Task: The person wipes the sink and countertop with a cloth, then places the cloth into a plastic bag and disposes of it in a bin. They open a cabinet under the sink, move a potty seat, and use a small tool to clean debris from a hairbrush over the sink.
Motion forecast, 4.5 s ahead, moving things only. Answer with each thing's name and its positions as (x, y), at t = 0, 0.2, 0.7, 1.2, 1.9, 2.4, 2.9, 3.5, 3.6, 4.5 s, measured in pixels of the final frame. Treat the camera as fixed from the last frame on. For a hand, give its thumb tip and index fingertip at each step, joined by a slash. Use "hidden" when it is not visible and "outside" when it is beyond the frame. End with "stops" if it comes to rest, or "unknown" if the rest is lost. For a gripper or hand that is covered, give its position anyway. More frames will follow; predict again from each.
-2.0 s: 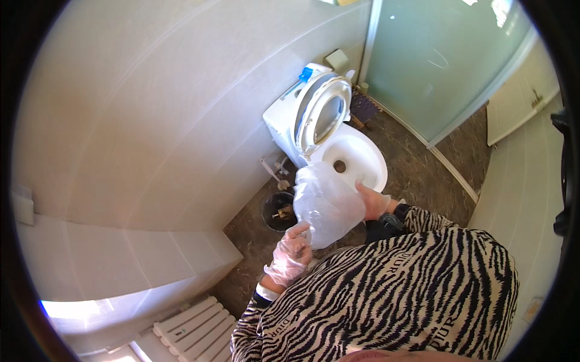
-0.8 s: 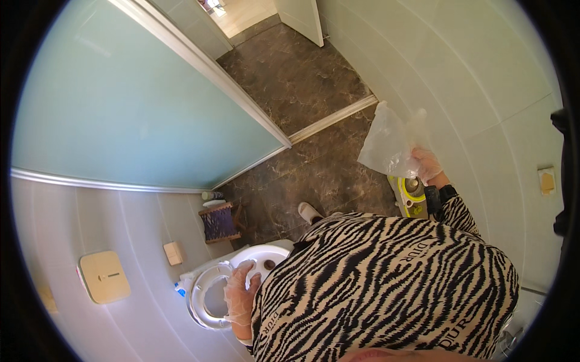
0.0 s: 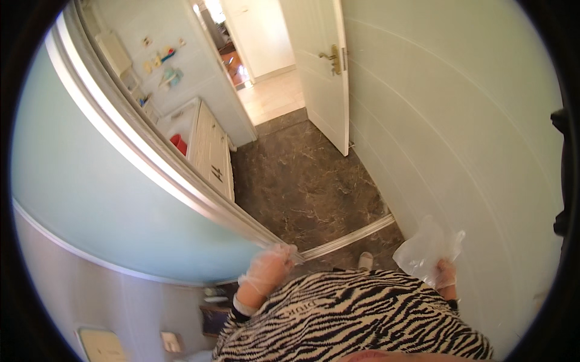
translucent white plastic bag: (426, 253) (425, 219) (375, 139) (295, 76) (238, 76) (207, 86) (196, 83) (220, 75) (232, 72) (214, 77)
left hand: (293, 259)/(292, 248) (308, 212)/(307, 202) (302, 169)/(299, 162) (298, 94)/(278, 76) (245, 74)/(240, 77) (207, 87)/(207, 89) (193, 80)/(187, 84) (223, 75)/(212, 91) (233, 70)/(222, 85) (216, 80)/(205, 79)
right hand: (433, 264)/(433, 261) (433, 227)/(432, 225) (391, 142)/(391, 138) (311, 79)/(305, 81) (247, 75)/(240, 80) (218, 72)/(216, 73) (201, 83)/(198, 85) (227, 66)/(220, 75) (240, 67)/(232, 74) (217, 74)/(211, 78)

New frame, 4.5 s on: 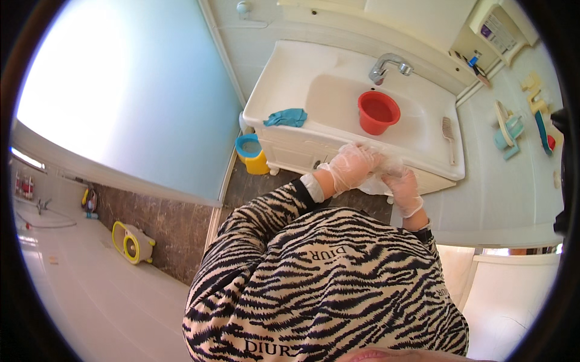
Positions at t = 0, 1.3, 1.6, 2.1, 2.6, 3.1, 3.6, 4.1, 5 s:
translucent white plastic bag: (379, 172) (376, 161) (374, 156) (356, 181) (342, 202) (344, 210) (325, 212) (323, 218) (343, 204)
cream vanity drawer: (398, 197) (398, 197) (398, 197) (398, 197) (398, 197) (398, 197) (398, 197) (410, 199) (406, 207)
left hand: (372, 173)/(382, 157) (363, 163)/(362, 149) (366, 159)/(362, 141) (351, 193)/(349, 173) (341, 203)/(342, 197) (340, 212)/(336, 211) (319, 213)/(318, 211) (319, 219)/(318, 218) (337, 204)/(338, 202)
right hand: (380, 178)/(379, 166) (383, 167)/(392, 151) (378, 172)/(381, 162) (357, 188)/(354, 179) (348, 203)/(347, 198) (349, 210)/(350, 206) (401, 200)/(391, 205) (421, 197)/(418, 201) (409, 223)/(403, 225)

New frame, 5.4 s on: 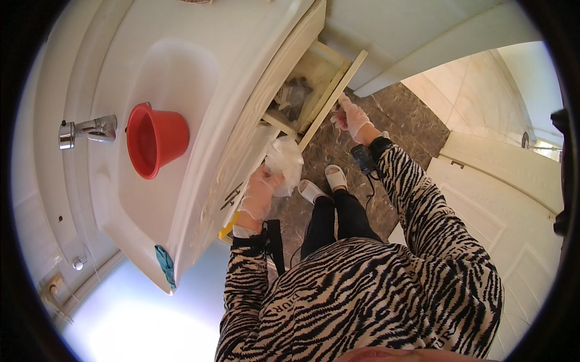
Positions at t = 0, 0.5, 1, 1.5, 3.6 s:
translucent white plastic bag: (285, 164) (279, 136) (313, 88) (320, 90) hidden
cream vanity drawer: (319, 94) (327, 104) stops
left hand: (281, 174)/(280, 166) (274, 148)/(277, 136) (284, 129)/(279, 124) (291, 180)/(290, 174) (274, 226)/(274, 223)
right hand: (341, 96)/(336, 109) (312, 123)/(305, 121) (326, 96)/(319, 80) (331, 71)/(329, 66) (375, 126)/(369, 121)

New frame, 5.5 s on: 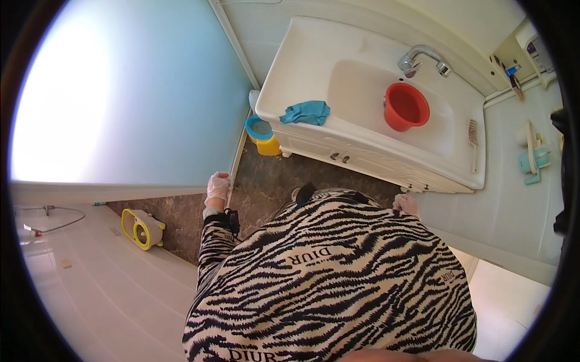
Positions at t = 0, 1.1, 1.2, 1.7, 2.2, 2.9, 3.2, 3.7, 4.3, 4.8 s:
frosted glass sliding door: (127, 104) (113, 112) (116, 113) (202, 76) stops
white plastic jug: (255, 100) (255, 100) (255, 100) (255, 100) (255, 100) (260, 95) (263, 96) (257, 88) (264, 116) (264, 113)
left hand: (228, 178)/(228, 176) (214, 154)/(214, 155) (213, 150)/(213, 151) (236, 119)/(236, 121) (249, 101)/(247, 103) (254, 87)/(252, 84) (257, 86)/(256, 85) (249, 78)/(246, 75) (259, 106)/(254, 104) (262, 110)/(257, 106)
right hand: (396, 199)/(397, 201) (361, 109)/(364, 103) (365, 112)/(369, 107) (386, 98)/(390, 93) (419, 103)/(424, 98) (425, 104)/(428, 105) (413, 127)/(423, 114) (435, 124)/(443, 118) (430, 112)/(432, 110) (435, 112)/(437, 107)

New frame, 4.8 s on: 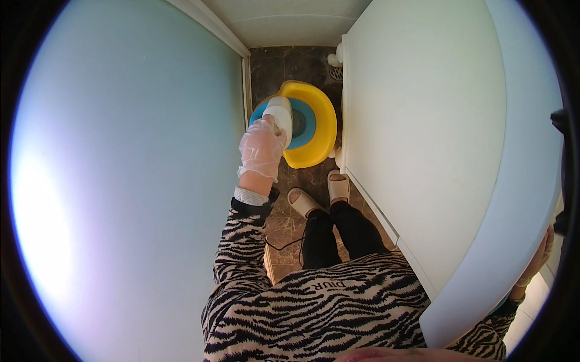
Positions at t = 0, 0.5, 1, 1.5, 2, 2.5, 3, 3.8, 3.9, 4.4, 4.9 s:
white plastic jug: (278, 120) (281, 121) (281, 124) (281, 124) (281, 99) (280, 84) (296, 84) (296, 84) (296, 84) (296, 84) hidden
yellow and blue potty seat: (299, 124) (299, 124) (299, 124) (299, 124) (299, 103) (301, 89) (309, 85) (532, 286) (532, 286) (532, 286) hidden
blue cleaning cloth: (450, 259) (450, 259) (450, 259) (450, 259) (450, 259) (450, 259) (450, 259) (450, 259) (450, 259) (450, 259) (395, 249)
left hand: (282, 131)/(269, 122) (287, 134)/(269, 118) (298, 163)/(302, 169) (306, 153)/(308, 154) (304, 133)/(306, 134) (305, 113)/(310, 116) (310, 113)/(313, 117) (292, 239)/(293, 234) (294, 243)/(295, 241) (306, 182)/(296, 171) (256, 167)/(198, 141)
right hand: (540, 238)/(543, 222) (526, 243)/(540, 226) (526, 247)/(543, 230) (529, 253)/(542, 235) (517, 266)/(536, 245) (523, 262)/(533, 246) (538, 232)/(537, 221) (525, 191)/(527, 190) (525, 182)/(526, 181) (486, 139)/(488, 138) (360, 216)/(331, 183)

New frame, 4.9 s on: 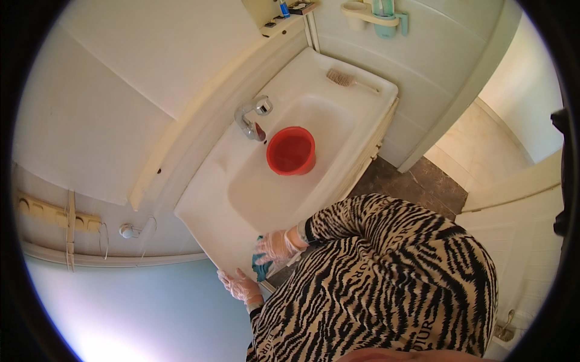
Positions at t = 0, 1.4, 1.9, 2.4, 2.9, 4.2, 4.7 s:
blue cleaning cloth: (262, 262) (259, 273) (250, 272) (249, 274) (249, 272) hidden (246, 270)
beige hairbrush: (349, 81) (346, 114) (342, 121) (326, 132) (318, 141) (282, 155) (245, 177)
left hand: (238, 269)/(220, 270) (258, 279)/(252, 278) (248, 279)/(245, 278) (248, 281)/(244, 280) (247, 280)/(245, 279) (283, 198)/(284, 184) (270, 188)/(274, 180)
right hand: (277, 265)/(258, 261) (369, 124)/(370, 120) (357, 124)/(361, 123) (348, 138)/(349, 134) (340, 147)/(342, 140) (296, 177)/(289, 168) (278, 172)/(268, 155)

